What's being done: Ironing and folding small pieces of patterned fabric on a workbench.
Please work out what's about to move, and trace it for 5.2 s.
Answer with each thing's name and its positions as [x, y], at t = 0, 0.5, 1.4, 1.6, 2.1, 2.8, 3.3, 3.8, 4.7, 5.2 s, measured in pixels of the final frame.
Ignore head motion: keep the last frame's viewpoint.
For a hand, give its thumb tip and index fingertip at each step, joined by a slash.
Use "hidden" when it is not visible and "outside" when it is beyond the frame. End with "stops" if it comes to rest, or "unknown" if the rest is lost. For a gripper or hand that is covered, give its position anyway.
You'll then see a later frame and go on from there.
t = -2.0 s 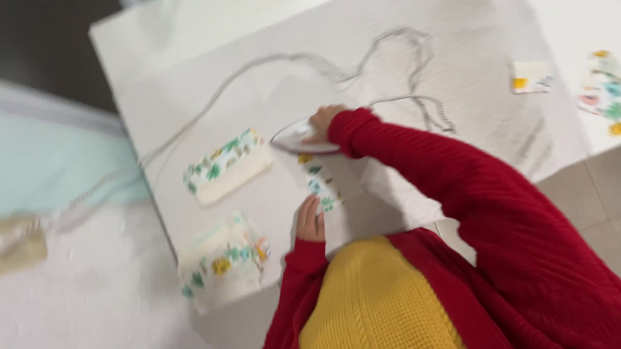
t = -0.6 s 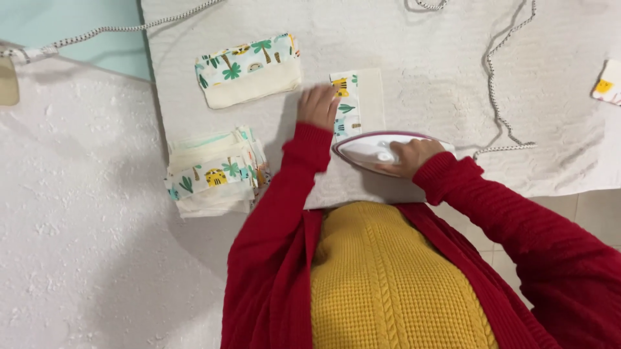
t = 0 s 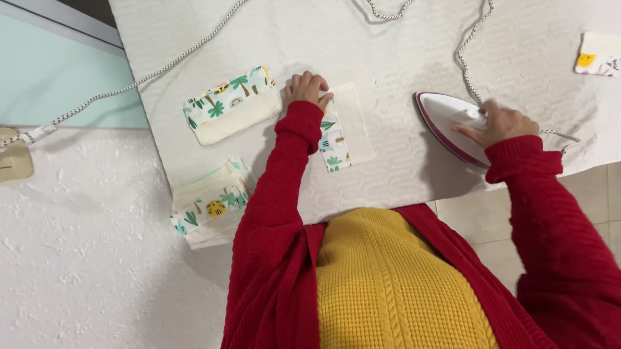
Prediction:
cream fabric piece with tiger print: [346, 129] [343, 130] [349, 169] [349, 170] [347, 170] [347, 173] [346, 167] [338, 158] [342, 164] [359, 158]
left hand: [330, 99]/[324, 93] [336, 99]/[327, 96] [314, 165]/[309, 158] [311, 161]/[310, 155] [305, 163]/[306, 160] [308, 164]/[303, 161] [310, 164]/[305, 161] [323, 144]/[323, 143] [330, 142]/[325, 132] [345, 155]/[345, 144]
right hand: [453, 130]/[482, 111] [361, 124]/[368, 103] [368, 156]/[369, 142] [380, 145]/[378, 138] [386, 145]/[381, 142] [379, 148]/[382, 141] [383, 148]/[384, 143] [349, 150]/[346, 147] [340, 141]/[343, 137] [354, 129]/[359, 123]

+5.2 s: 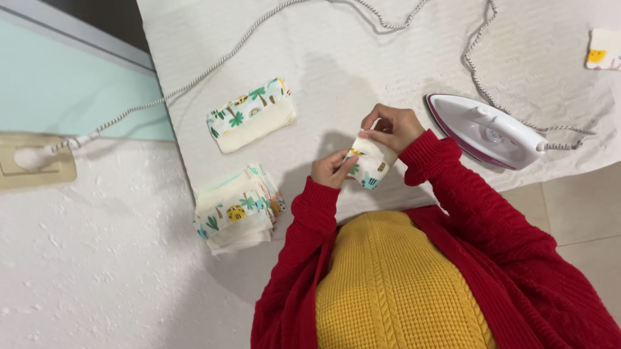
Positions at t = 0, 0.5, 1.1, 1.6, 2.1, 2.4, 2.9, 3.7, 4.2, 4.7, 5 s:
cream fabric piece with tiger print: [370, 163] [379, 177] [384, 176] [389, 170] [393, 166] [376, 173] [350, 166] [266, 220] [203, 227] [180, 226] [204, 227]
cream fabric piece with palm print: [251, 115] [251, 115] [251, 115] [251, 115] [251, 115] [251, 115] [251, 115] [251, 115] [251, 115] [251, 115] [234, 116]
left hand: [356, 160]/[357, 150] [370, 185]/[381, 176] [377, 193]/[391, 178] [339, 141]/[350, 136] [330, 155]/[341, 151] [328, 147]/[348, 149] [337, 156]/[338, 147] [231, 230]/[241, 222] [168, 233]/[177, 230] [166, 213]/[154, 207] [196, 167]/[189, 158]
right hand: [363, 134]/[368, 128] [359, 154]/[358, 146] [361, 153]/[360, 146] [363, 151]/[363, 145] [369, 148]/[369, 141] [358, 158]/[357, 151] [387, 171]/[386, 164] [279, 182]/[282, 187] [231, 196]/[230, 188] [218, 143]/[218, 138] [219, 136]/[221, 132]

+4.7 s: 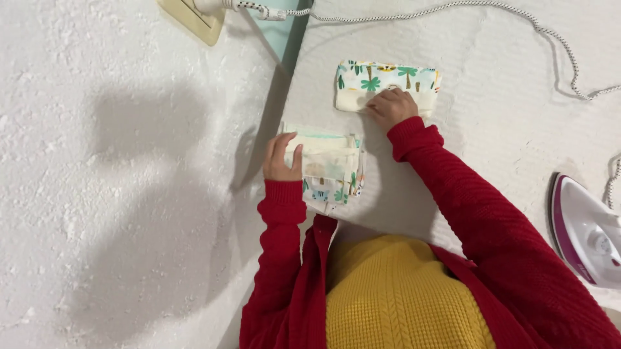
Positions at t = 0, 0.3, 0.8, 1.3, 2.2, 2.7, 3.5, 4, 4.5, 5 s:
white and purple iron: [589, 231] [589, 231] [589, 231] [589, 231] [538, 241] [525, 176] [496, 256] [546, 207] outside outside
cream fabric piece with tiger print: [320, 174] [343, 192] stops
cream fabric piece with palm print: [387, 87] [387, 92] [400, 89] [461, 207] [497, 200] [519, 205] [519, 205] [519, 205] [509, 205] [502, 205]
left hand: [299, 148]/[294, 135] [347, 122]/[347, 108] [368, 96]/[370, 93] [496, 163]/[497, 161] [476, 159]/[489, 141] [444, 151]/[443, 138] [461, 148]/[463, 134] [479, 161]/[484, 147] [480, 159]/[482, 155] [478, 161]/[484, 161]
right hand: [368, 110]/[372, 105] [371, 103]/[375, 100] [403, 105]/[404, 102] [474, 223]/[477, 212] [545, 248]/[557, 241] [529, 178]/[540, 172] [483, 270]/[497, 264] [539, 200]/[551, 209] [548, 165]/[561, 152] [507, 171]/[515, 165]

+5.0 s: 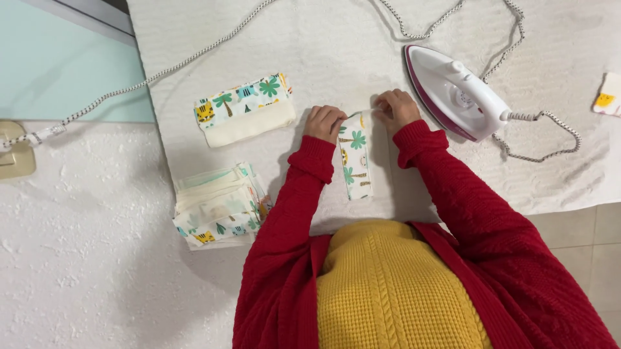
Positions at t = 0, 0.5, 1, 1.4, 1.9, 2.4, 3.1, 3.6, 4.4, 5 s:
white and purple iron: [454, 93] [454, 93] [454, 93] [454, 93] [454, 93] [448, 93] [424, 119] [402, 111] [397, 108] [387, 106]
left hand: [341, 119]/[343, 118] [344, 126]/[353, 119] [352, 123]/[357, 116] [350, 122]/[355, 115] [343, 122]/[372, 109] [344, 124]/[373, 110] [340, 129]/[360, 114] [333, 134]/[342, 123] [333, 120]/[335, 116] [324, 129]/[329, 125]
right hand: [376, 113]/[380, 104] [382, 112]/[382, 111] [383, 112]/[382, 111] [386, 112]/[384, 111] [389, 115]/[383, 109] [441, 88]/[467, 79] [420, 128]/[447, 117] [402, 126]/[424, 108] [397, 122]/[419, 102] [384, 120]/[408, 102]

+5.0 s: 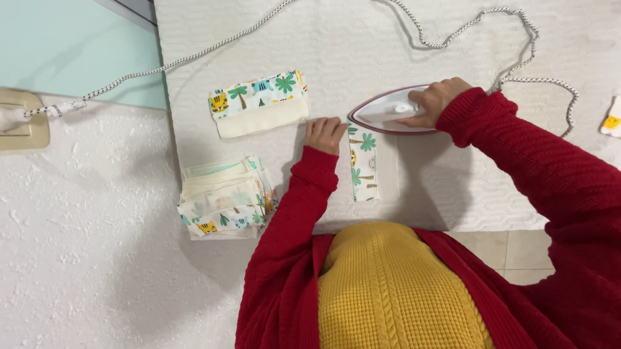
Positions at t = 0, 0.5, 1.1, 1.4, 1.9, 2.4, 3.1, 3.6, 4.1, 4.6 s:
white and purple iron: [403, 110] [379, 112] [385, 109] [406, 114] [436, 115] [478, 121] stops
cream fabric piece with palm print: [374, 160] [374, 160] [374, 160] [374, 160] [374, 160] [379, 156] [354, 154] [359, 157] stops
left hand: [338, 128]/[344, 124] [312, 141]/[318, 130] [317, 136]/[322, 124] [345, 134]/[349, 116] [363, 120]/[361, 113] [377, 115]/[375, 113] [327, 172]/[312, 159] [352, 141]/[349, 111] [347, 120]/[347, 114] [337, 128]/[345, 120]
right hand: [400, 123]/[424, 108] [372, 125]/[397, 109] [374, 125]/[401, 112] [401, 123]/[426, 109] [431, 123]/[458, 111] [442, 135]/[468, 117] [382, 138]/[389, 109] [367, 126]/[358, 112] [374, 118]/[374, 114] [380, 121]/[375, 117]

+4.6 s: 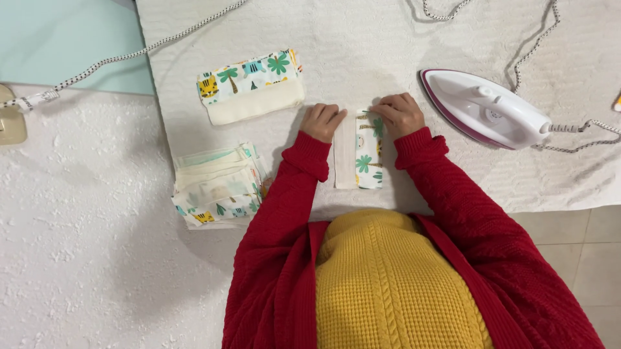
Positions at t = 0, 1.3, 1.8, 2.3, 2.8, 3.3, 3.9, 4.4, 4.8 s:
white and purple iron: [484, 109] [484, 109] [430, 115] [417, 112] [401, 107] [373, 106] [366, 110] [408, 115] [434, 111]
left hand: [334, 120]/[343, 112] [362, 135]/[362, 105] [363, 135]/[362, 107] [355, 137]/[348, 108] [349, 136]/[336, 108] [307, 132]/[299, 117] [302, 134]/[298, 117] [325, 134]/[329, 112] [326, 135]/[329, 114]
right hand: [380, 111]/[375, 107] [465, 84]/[482, 68] [423, 123]/[442, 102] [408, 124]/[433, 110] [393, 121]/[419, 106] [362, 116]/[389, 103] [355, 121]/[380, 109] [395, 124]/[424, 113] [419, 113]/[455, 107]

